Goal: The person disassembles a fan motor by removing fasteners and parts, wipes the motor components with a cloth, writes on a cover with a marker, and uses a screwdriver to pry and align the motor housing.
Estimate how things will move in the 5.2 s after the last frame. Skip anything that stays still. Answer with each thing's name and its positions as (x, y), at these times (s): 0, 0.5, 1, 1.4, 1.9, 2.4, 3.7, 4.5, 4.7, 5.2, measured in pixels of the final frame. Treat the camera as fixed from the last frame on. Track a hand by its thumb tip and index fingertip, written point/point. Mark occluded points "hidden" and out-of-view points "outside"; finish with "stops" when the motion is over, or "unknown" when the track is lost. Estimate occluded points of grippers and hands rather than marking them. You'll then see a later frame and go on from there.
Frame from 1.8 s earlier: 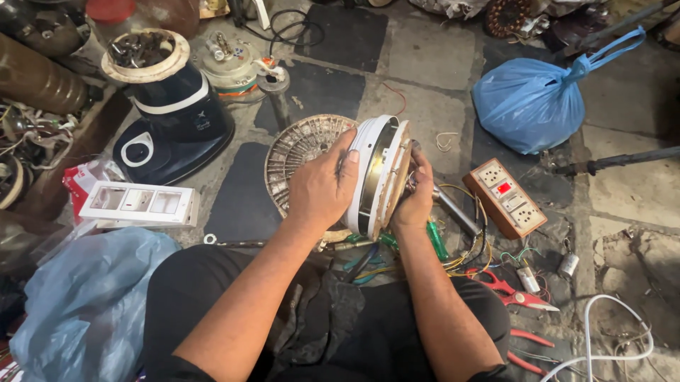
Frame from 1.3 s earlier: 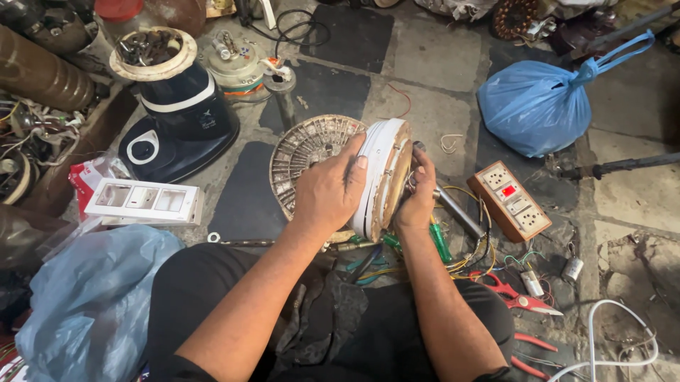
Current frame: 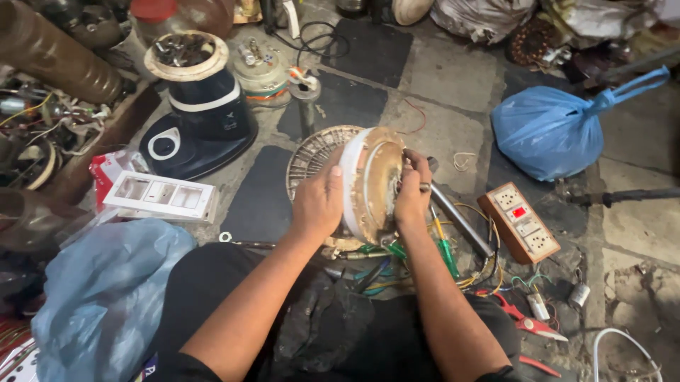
round brass and white fan motor: (372, 185) (332, 176) (332, 167) (345, 164) stops
green-handled screwdriver with yellow shaft: (443, 242) (443, 242) (443, 242) (443, 242) (443, 242) (444, 235) (358, 258) (387, 241) (389, 240) (394, 241)
left hand: (336, 170)/(342, 146) (288, 168)/(298, 165) (293, 167)/(289, 161) (278, 194)/(281, 184) (311, 228)/(317, 229) (311, 233)/(330, 234) (342, 241)/(350, 235) (356, 239)/(358, 239) (358, 236)/(358, 237) (353, 230)/(353, 231)
right hand: (410, 169)/(407, 152) (349, 149)/(366, 138) (333, 152)/(365, 128) (449, 202)/(456, 198) (397, 246)/(395, 231) (444, 241)/(454, 237) (350, 262)/(347, 246) (366, 236)/(365, 237) (368, 234)/(366, 237) (371, 235)/(373, 232)

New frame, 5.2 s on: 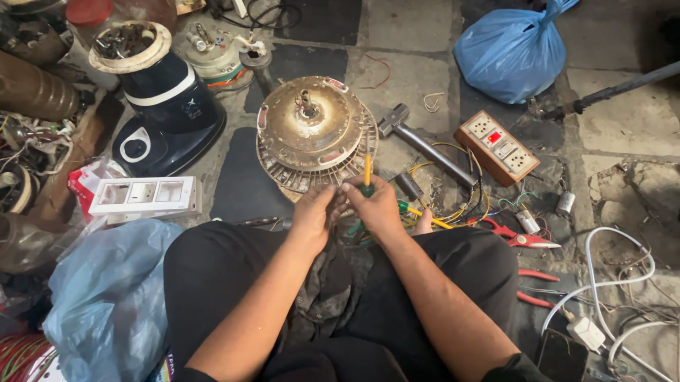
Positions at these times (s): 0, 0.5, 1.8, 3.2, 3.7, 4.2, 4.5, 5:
round brass and white fan motor: (309, 123) (309, 123) (309, 123) (310, 123) (310, 123) (312, 122) (308, 113) (315, 110)
green-handled screwdriver with yellow shaft: (368, 187) (368, 187) (367, 184) (381, 151) (371, 140) (374, 140) (372, 165) (369, 160)
left hand: (331, 187)/(331, 188) (339, 187)/(338, 186) (342, 190)/(341, 182) (262, 120)/(257, 112) (261, 120)/(259, 117) (262, 125)/(260, 122) (262, 122)/(259, 124) (270, 119)/(265, 121)
right hand: (346, 186)/(348, 184) (345, 186)/(348, 185) (348, 181)/(352, 179) (367, 144)/(370, 139) (362, 134)/(359, 129) (364, 134)/(362, 129) (356, 156)/(358, 150) (351, 152)/(352, 148)

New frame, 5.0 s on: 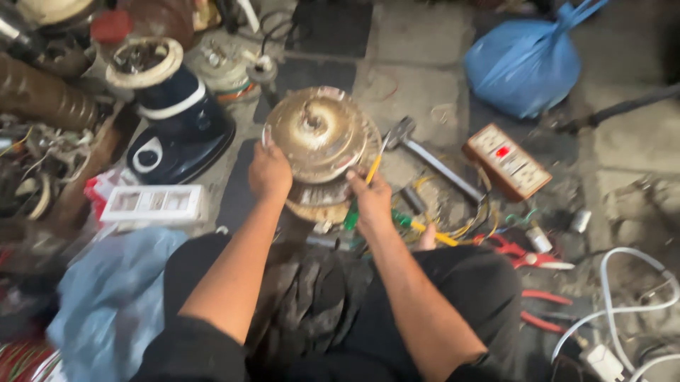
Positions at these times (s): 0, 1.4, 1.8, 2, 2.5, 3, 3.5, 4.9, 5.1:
round brass and white fan motor: (316, 134) (317, 150) (314, 150) (314, 151) (319, 140) (322, 140) (322, 140) (324, 142) (322, 145)
green-handled screwdriver with yellow shaft: (368, 183) (373, 194) (373, 191) (369, 194) (373, 188) (375, 185) (372, 185) (375, 189) (384, 183)
left hand: (272, 143)/(267, 144) (279, 145)/(276, 145) (275, 153)/(266, 155) (275, 161)/(265, 165) (279, 151)/(273, 147) (282, 150)/(277, 147) (282, 151)/(277, 148) (280, 150)/(275, 145) (290, 155)/(273, 141)
right hand: (350, 175)/(352, 170) (360, 182)/(357, 183) (359, 181)/(356, 184) (355, 183)/(356, 183) (359, 176)/(360, 175) (363, 171)/(360, 178) (365, 171)/(358, 182) (363, 175)/(360, 180) (373, 178)/(371, 175)

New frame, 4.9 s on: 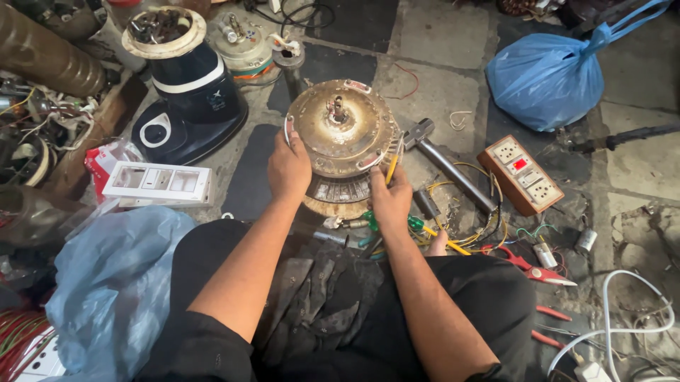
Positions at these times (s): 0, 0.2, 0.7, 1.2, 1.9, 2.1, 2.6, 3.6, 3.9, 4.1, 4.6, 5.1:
green-handled screwdriver with yellow shaft: (388, 183) (398, 178) (410, 210) stops
left hand: (294, 133)/(289, 127) (306, 139)/(289, 123) (372, 173)/(371, 137) (372, 172)/(368, 140) stops
right hand: (378, 167)/(373, 172) (387, 171)/(385, 168) (405, 216)/(409, 196) (405, 216)/(409, 194) (407, 213)/(419, 203) (413, 210)/(425, 205) (413, 209)/(423, 208) (416, 208)/(424, 214) (418, 205)/(422, 210) (417, 206)/(424, 210) (415, 207)/(420, 218) (412, 206)/(419, 195)

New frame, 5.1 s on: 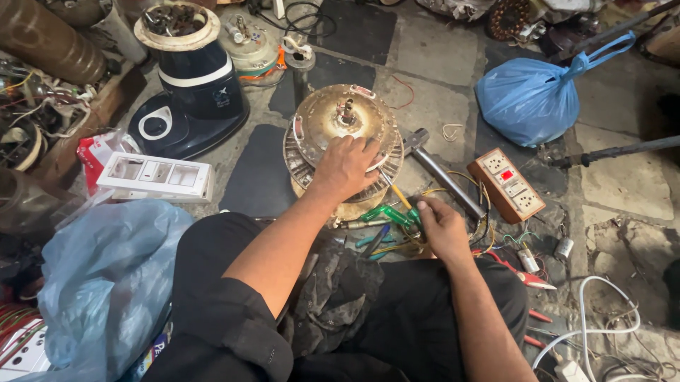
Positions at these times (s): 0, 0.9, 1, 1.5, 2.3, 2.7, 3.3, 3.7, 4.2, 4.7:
green-handled screwdriver with yellow shaft: (411, 210) (412, 205) (410, 206) (413, 209) (411, 211) (435, 200) (425, 198) (382, 211) (413, 198) (419, 208)
left hand: (376, 174)/(375, 146) (377, 173)/(373, 147) (377, 174)/(374, 147) (378, 174)/(376, 147) (376, 175)/(377, 146) (328, 180)/(348, 157) (323, 183)/(350, 181) (330, 177)/(364, 181) (359, 201)/(370, 178) (356, 197)/(362, 183)
right hand: (414, 209)/(418, 199) (417, 206)/(421, 206) (413, 210)/(423, 206) (410, 214)/(420, 203) (417, 203)/(411, 214) (443, 196)/(433, 202) (423, 201)/(422, 196) (363, 207)/(370, 194) (393, 190)/(394, 191) (398, 202)/(398, 196)

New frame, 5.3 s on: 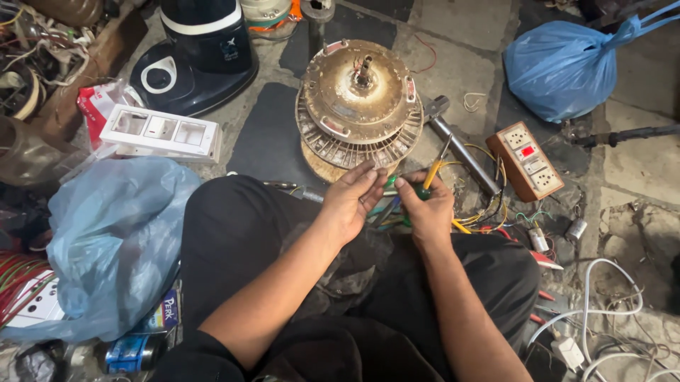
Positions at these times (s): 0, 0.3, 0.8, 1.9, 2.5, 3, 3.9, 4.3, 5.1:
green-handled screwdriver with yellow shaft: (425, 189) (414, 192) (412, 194) (393, 198) (407, 188) (414, 184) (453, 135) (432, 129) (427, 127)
left hand: (371, 174)/(374, 164) (375, 178)/(380, 177) (374, 185)/(379, 180) (317, 142)/(373, 149) (374, 180)/(382, 169) (363, 167)/(362, 162) (313, 45)/(305, 46) (334, 40)/(326, 36) (329, 30)/(323, 28)
right hand: (398, 182)/(403, 181) (388, 187)/(393, 183) (385, 193)/(389, 187) (376, 194)/(379, 179) (386, 182)/(386, 181) (396, 179)/(392, 174) (436, 127)/(437, 122) (416, 123)/(419, 120) (413, 117)/(415, 116)

